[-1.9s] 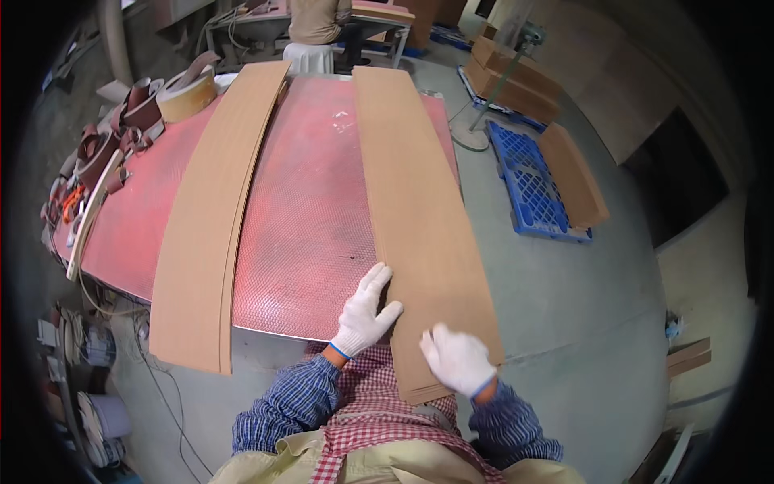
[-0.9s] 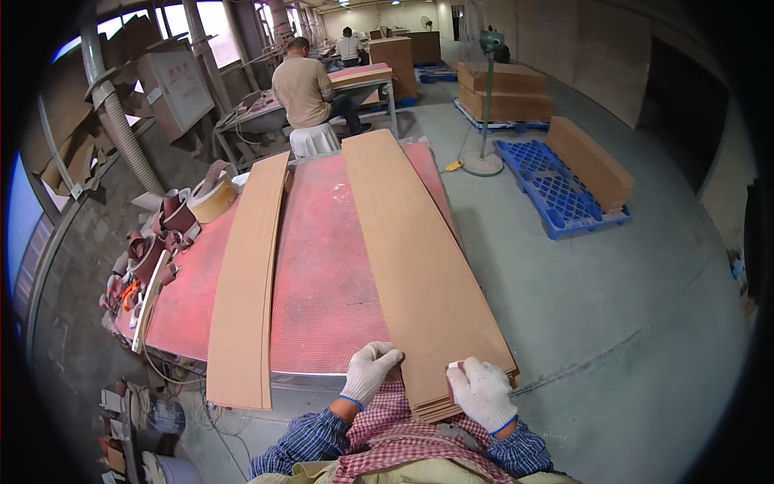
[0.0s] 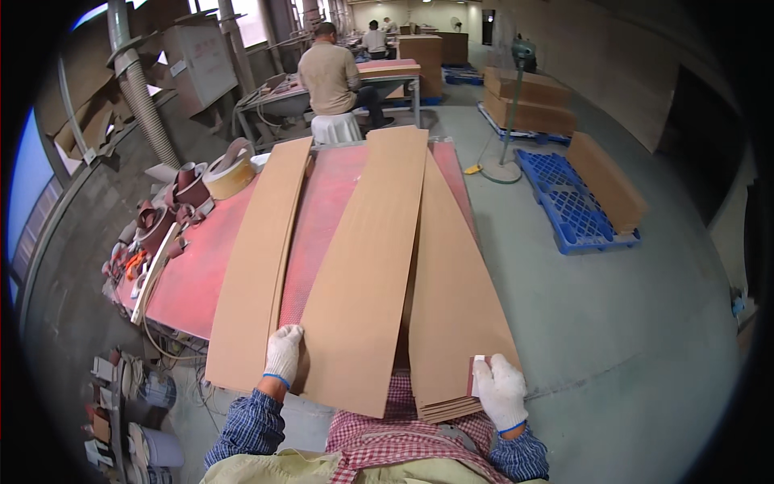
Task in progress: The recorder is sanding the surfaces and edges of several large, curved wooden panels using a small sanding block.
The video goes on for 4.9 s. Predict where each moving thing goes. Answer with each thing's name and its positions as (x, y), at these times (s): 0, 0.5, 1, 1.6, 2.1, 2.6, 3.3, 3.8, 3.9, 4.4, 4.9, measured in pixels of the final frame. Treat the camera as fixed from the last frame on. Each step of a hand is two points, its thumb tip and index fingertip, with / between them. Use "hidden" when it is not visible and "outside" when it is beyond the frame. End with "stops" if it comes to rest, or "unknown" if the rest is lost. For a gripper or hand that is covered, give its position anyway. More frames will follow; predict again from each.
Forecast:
small sanding block: (476, 373) (477, 369) (482, 371) (484, 371) (492, 373) (520, 384) (495, 308) (465, 227) (461, 223) (462, 236) (506, 353)
curved wooden panel: (369, 260) (298, 267) (255, 262) stops
left hand: (299, 328)/(304, 330) (262, 341)/(273, 345) (207, 340)/(217, 349) (206, 330)/(210, 339) (211, 330)/(208, 338) (375, 316)/(362, 286) (409, 324)/(396, 293) (415, 332)/(399, 299) (415, 333)/(399, 300) (413, 330)/(399, 297) (409, 316)/(395, 286)
right hand: (477, 364)/(488, 372) (480, 357)/(488, 370) (483, 359)/(493, 371) (486, 361)/(496, 372) (495, 362)/(502, 369) (519, 375)/(526, 380) (493, 307)/(504, 310) (460, 213)/(473, 218) (455, 209)/(467, 213) (458, 225)/(468, 228) (504, 351)/(516, 357)

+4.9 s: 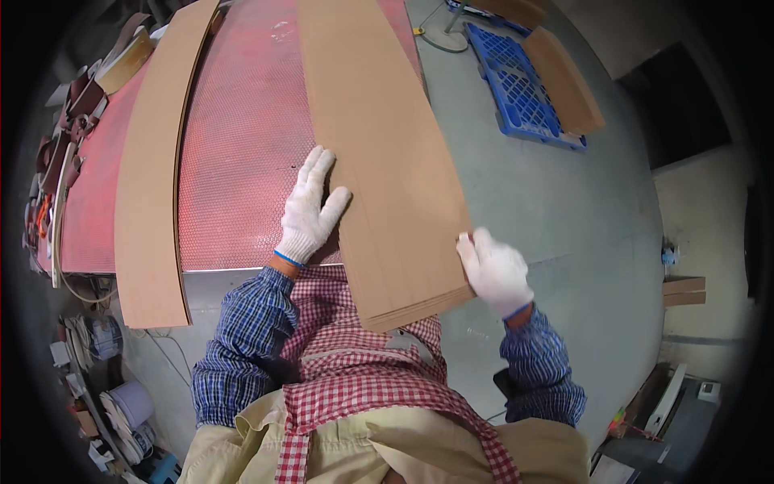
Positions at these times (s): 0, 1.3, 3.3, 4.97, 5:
small sanding block: (466, 244) (419, 113) (404, 104) (445, 302) (443, 298)
left hand: (345, 192)/(327, 153) (348, 207)/(329, 165) (354, 208)/(333, 165) (348, 191)/(331, 153) (348, 191)/(331, 153)
right hand: (464, 243)/(476, 250) (416, 108)/(430, 114) (401, 101)/(415, 105) (445, 301)/(453, 307) (445, 299)/(453, 306)

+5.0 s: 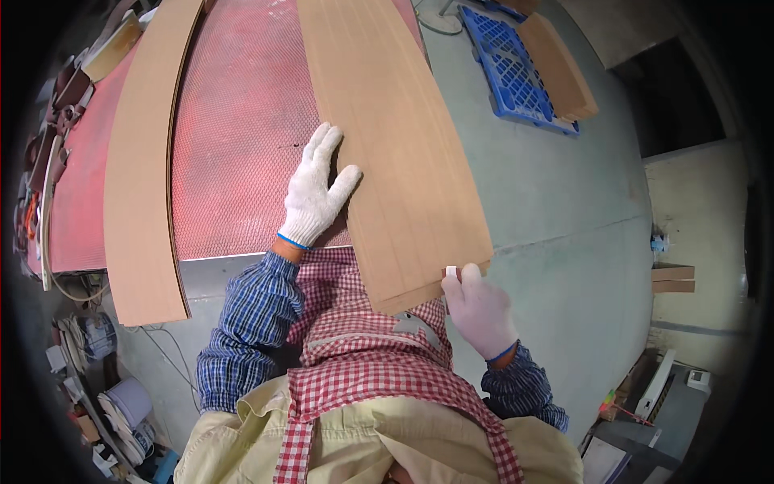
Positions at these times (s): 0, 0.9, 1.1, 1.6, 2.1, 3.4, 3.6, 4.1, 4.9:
small sanding block: (450, 280) (381, 45) (390, 61) (446, 240) (436, 290) (375, 53) (392, 126) (434, 293) (400, 216)
left hand: (353, 171)/(335, 131) (369, 191)/(345, 146) (369, 187)/(346, 143) (360, 168)/(337, 128) (358, 170)/(337, 131) (370, 185)/(349, 141) (365, 179)/(341, 140) (358, 170)/(338, 131) (365, 175)/(344, 134)
right hand: (453, 280)/(460, 287) (378, 34)/(390, 40) (386, 53)/(399, 58) (444, 243)/(458, 245) (436, 296)/(441, 293) (370, 49)/(384, 53) (389, 124)/(405, 128) (437, 302)/(439, 302) (392, 226)/(411, 224)

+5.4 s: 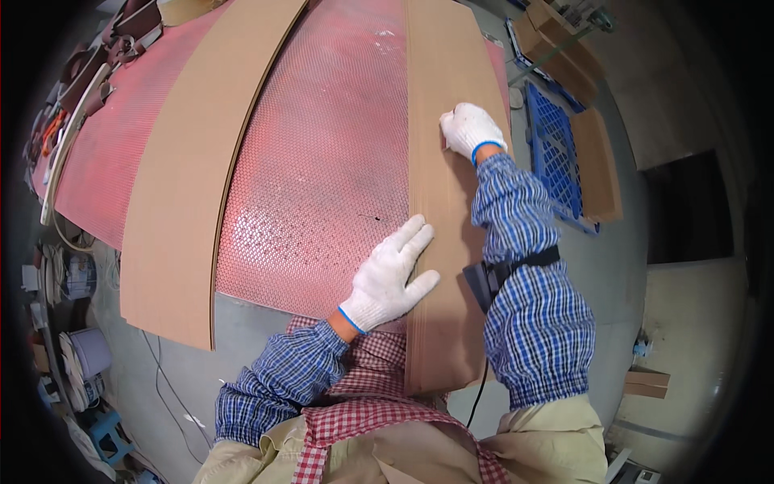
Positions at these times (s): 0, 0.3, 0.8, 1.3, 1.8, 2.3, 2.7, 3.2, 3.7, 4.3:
small sanding block: (446, 125) (450, 146) (466, 371) (497, 342) (473, 349) (467, 343) (473, 334) (461, 318) stops
curved wooden panel: (447, 181) (447, 181) (447, 181) (446, 175) (441, 168) (405, 150) (376, 147) (280, 121) (195, 122) (204, 118)
left hand: (432, 277)/(426, 229) (433, 272)/(429, 226) (413, 264)/(399, 232) (405, 300)/(391, 290) (363, 276)/(362, 278) (323, 247)/(325, 251) (275, 217)/(281, 222) (171, 228)/(184, 240) (119, 227)/(132, 237) (129, 212)/(139, 225)
right hand: (447, 117)/(454, 123) (451, 140)/(458, 149) (463, 382)/(470, 380) (502, 342)/(503, 339) (474, 351)/(478, 358) (466, 342)/(473, 347) (474, 330)/(480, 340) (461, 315)/(467, 325) stops

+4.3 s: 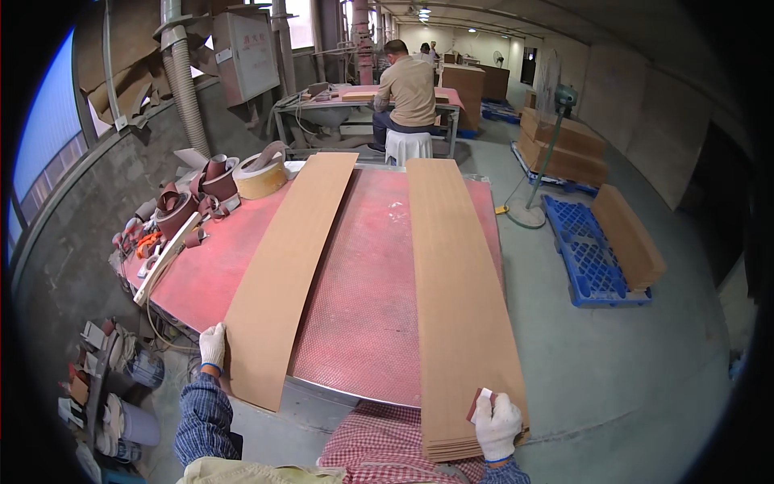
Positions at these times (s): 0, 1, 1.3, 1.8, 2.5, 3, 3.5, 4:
left hand: (220, 323)/(225, 335) (219, 325)/(221, 330) (219, 325)/(221, 329) (222, 326)/(217, 322) (379, 381)/(374, 361) (374, 363)/(365, 355) (363, 364)/(355, 356) (368, 363)/(359, 356)
right hand: (481, 398)/(490, 407) (482, 398)/(490, 408) (481, 398)/(490, 407) (481, 400)/(490, 407) (475, 398)/(485, 406) (495, 390)/(499, 401) (491, 398)/(494, 408) (489, 400)/(493, 409)

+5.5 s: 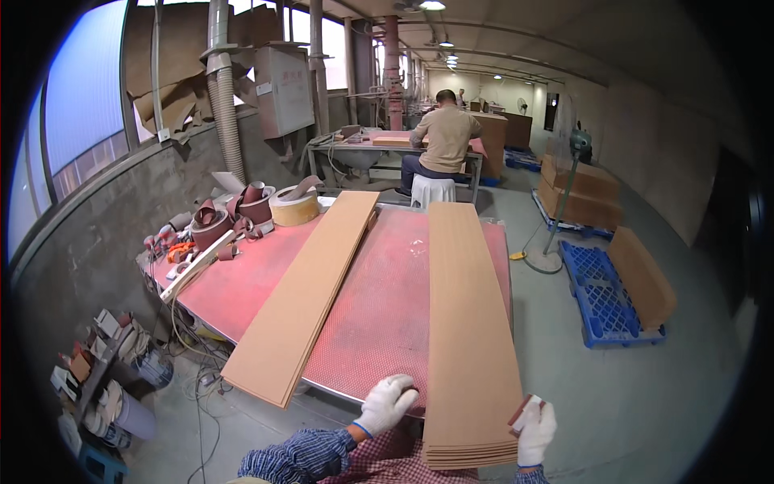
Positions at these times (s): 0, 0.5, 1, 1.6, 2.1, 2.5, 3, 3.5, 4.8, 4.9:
small sanding block: (526, 413) (526, 410) (516, 412) (503, 421) (519, 418) (497, 460) (498, 432) (495, 313) (498, 452) (494, 470)
stack of curved wooden panels: (468, 321) (467, 319) (465, 322) (459, 323) (459, 349) stops
left hand: (415, 394)/(411, 381) (435, 410)/(417, 388) (434, 425)/(406, 411) (412, 431)/(397, 418) (415, 346)/(400, 326) (432, 348)/(419, 329) (434, 350)/(425, 331) (433, 361)/(426, 337) (434, 347)/(425, 329) (433, 347)/(425, 329)
right hand: (534, 403)/(530, 407) (540, 402)/(530, 404) (528, 405)/(520, 406) (504, 417)/(507, 414) (518, 415)/(523, 416) (498, 456)/(504, 458) (492, 436)/(501, 440) (493, 311)/(503, 316) (491, 455)/(504, 454) (491, 469)/(500, 472)

